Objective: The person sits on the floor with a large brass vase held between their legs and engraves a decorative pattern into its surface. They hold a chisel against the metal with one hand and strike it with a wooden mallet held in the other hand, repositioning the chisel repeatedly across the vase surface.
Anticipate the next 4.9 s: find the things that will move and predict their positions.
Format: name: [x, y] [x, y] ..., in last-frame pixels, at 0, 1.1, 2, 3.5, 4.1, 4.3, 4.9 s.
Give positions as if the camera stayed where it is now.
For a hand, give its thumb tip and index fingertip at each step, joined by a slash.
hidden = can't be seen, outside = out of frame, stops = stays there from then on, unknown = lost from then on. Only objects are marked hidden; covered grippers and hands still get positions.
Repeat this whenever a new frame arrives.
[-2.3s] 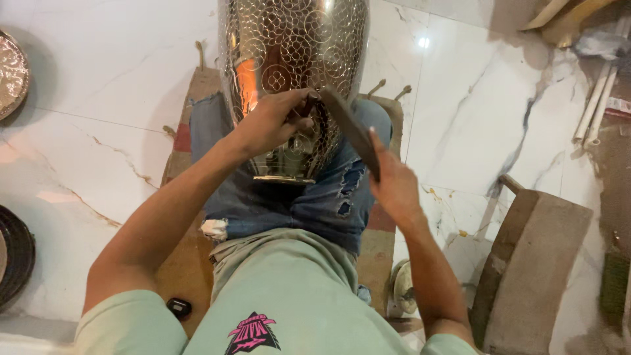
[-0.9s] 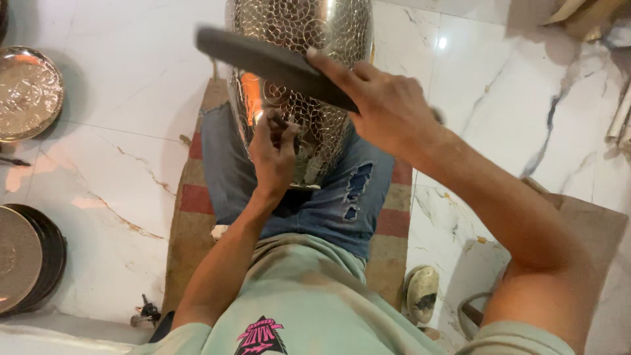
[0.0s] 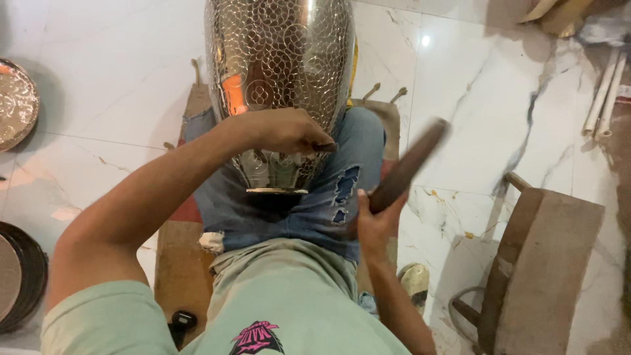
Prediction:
long flat wooden mallet: [399, 177] [421, 206] [428, 167] [377, 142] [348, 111] [312, 123] [339, 108]
small dark chisel: [322, 147] [264, 173] [278, 183] [300, 123] [274, 136] [264, 151] [270, 134]
left hand: [313, 156]/[333, 147] [278, 180]/[260, 166] [291, 187]/[282, 181] [300, 139]/[307, 109] [284, 138]/[273, 123] [279, 145]/[268, 139] [286, 136]/[273, 123]
right hand: [355, 193]/[395, 166] [408, 205]/[430, 198] [414, 198]/[433, 192] [376, 172]/[402, 129] [367, 121]/[315, 88] [348, 128]/[290, 110] [356, 117]/[324, 75]

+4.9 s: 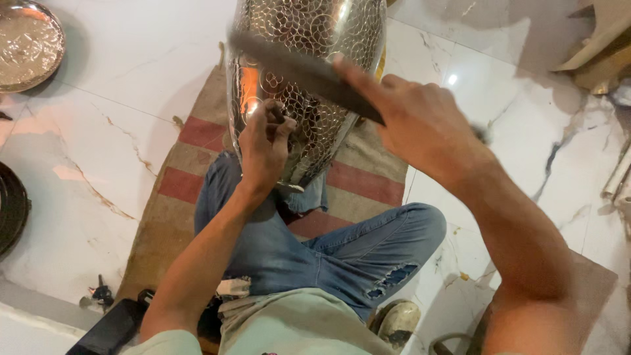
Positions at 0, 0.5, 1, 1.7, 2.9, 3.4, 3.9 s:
long flat wooden mallet: [350, 94] [387, 105] [401, 130] [338, 126] [375, 185] [373, 152] [362, 134]
small dark chisel: [275, 115] [314, 115] [314, 120] [274, 132] [336, 146] [316, 124] [290, 126]
left hand: [291, 122]/[281, 105] [312, 131]/[325, 107] [312, 132]/[327, 109] [294, 133]/[283, 116] [323, 157]/[342, 148] [313, 143]/[324, 120] [301, 138]/[301, 116]
right hand: [367, 109]/[341, 50] [386, 141]/[406, 85] [380, 168]/[405, 122] [369, 144]/[331, 100] [357, 208]/[384, 183] [379, 169]/[402, 126] [389, 171]/[374, 122]

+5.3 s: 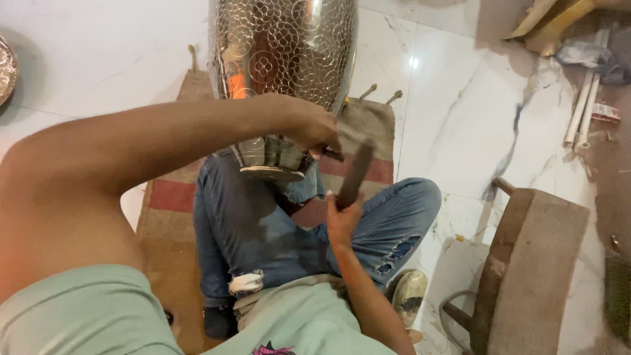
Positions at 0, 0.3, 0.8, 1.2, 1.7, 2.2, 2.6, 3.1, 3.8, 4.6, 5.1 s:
long flat wooden mallet: [348, 192] [371, 169] [404, 83] [336, 126] [336, 153] [255, 154] [334, 139] [365, 129] [372, 149] [293, 122] [285, 170]
small dark chisel: [331, 154] [326, 130] [293, 119] [270, 139] [271, 168] [264, 169] [264, 157] [306, 119] [313, 131] [259, 141] [192, 192]
left hand: [317, 159]/[328, 156] [319, 141]/[337, 127] [299, 132]/[294, 108] [284, 135]/[276, 126] [276, 147]/[266, 143] [265, 146]/[253, 140] [270, 141]/[263, 134] [306, 135]/[313, 107] [309, 144]/[324, 120] [274, 137]/[264, 127] [269, 151]/[264, 147]
right hand: [330, 187]/[350, 182] [355, 174]/[381, 155] [377, 117]/[418, 60] [361, 135]/[314, 108] [334, 141]/[275, 133] [300, 155]/[242, 133] [324, 134]/[265, 115] [364, 162]/[376, 109] [355, 173]/[382, 140] [322, 128]/[263, 106] [317, 159]/[249, 158]

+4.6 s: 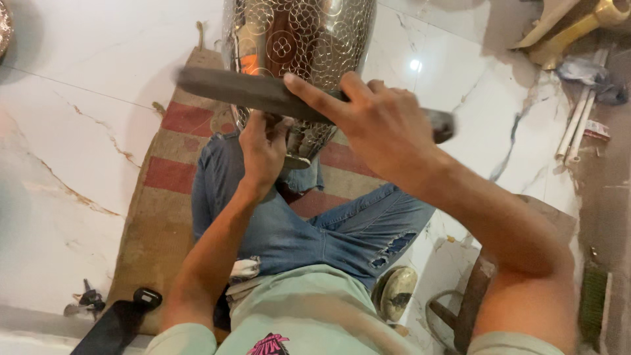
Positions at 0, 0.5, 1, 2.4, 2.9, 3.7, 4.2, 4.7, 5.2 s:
long flat wooden mallet: [315, 103] [306, 150] [379, 139] [448, 152] [364, 163] [388, 119] [338, 125] [324, 105] [381, 109]
small dark chisel: [272, 122] [199, 168] [123, 216] [315, 102] [345, 117] [321, 109] [291, 141] [289, 133] [286, 100]
left hand: [287, 120]/[278, 108] [280, 133]/[276, 129] [123, 198]/[104, 201] [329, 121]/[320, 97] [337, 132]/[354, 111] [329, 122]/[329, 101] [304, 128]/[293, 118] [306, 122]/[284, 113] [303, 96]/[292, 86]
right hand: [343, 113]/[289, 82] [336, 142]/[273, 134] [376, 157]/[392, 119] [402, 196]/[443, 173] [359, 200]/[383, 161] [413, 142]/[416, 98] [376, 165]/[360, 117] [384, 148]/[367, 106] [413, 148]/[418, 101]

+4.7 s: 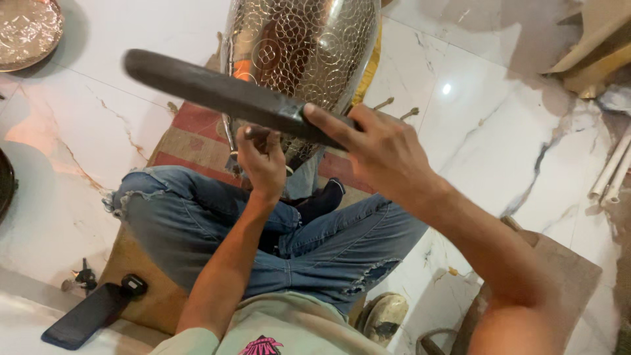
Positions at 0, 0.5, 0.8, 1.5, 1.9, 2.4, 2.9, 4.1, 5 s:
long flat wooden mallet: [268, 106] [341, 117] [362, 145] [365, 134] [353, 75] [349, 86] [369, 74] [321, 65] [364, 143]
small dark chisel: [258, 136] [252, 102] [327, 95] [328, 101] [297, 86] [291, 93] [304, 96] [281, 93] [334, 91]
left hand: [276, 127]/[254, 116] [270, 99]/[258, 89] [321, 114]/[336, 87] [321, 115]/[337, 99] [303, 100]/[303, 73] [301, 103]/[295, 81] [305, 109]/[311, 92] [296, 98]/[288, 91] [326, 112]/[342, 89]
right hand: [338, 157]/[308, 110] [379, 162]/[376, 111] [348, 180]/[379, 144] [362, 162]/[382, 126] [386, 116]/[378, 66] [387, 106]/[344, 66] [373, 113]/[390, 52] [376, 90]/[327, 42] [345, 178]/[371, 147]

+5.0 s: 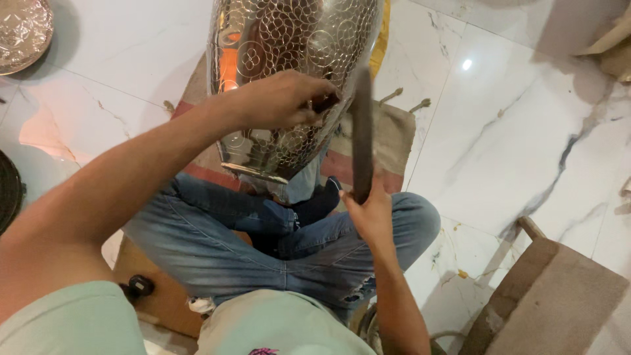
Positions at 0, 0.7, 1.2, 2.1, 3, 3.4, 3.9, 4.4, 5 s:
long flat wooden mallet: [363, 153] [403, 112] [330, 85] [369, 79] [439, 228] hidden hidden hidden [545, 283]
small dark chisel: [325, 102] [318, 103] [266, 107] [307, 98] [141, 188] [131, 70] hidden hidden [221, 83]
left hand: [317, 126]/[335, 99] [312, 119]/[328, 99] [285, 112]/[275, 96] [307, 117]/[313, 96] [155, 185]/[147, 174] [149, 79]/[143, 63] unknown
right hand: [343, 191]/[371, 157] [361, 158]/[402, 122] [385, 119]/[344, 67] [380, 126]/[389, 69] [411, 232]/[445, 220] [320, 253]/[336, 234] [358, 249]/[370, 240] [339, 261]/[353, 256] [457, 294]/[508, 313]

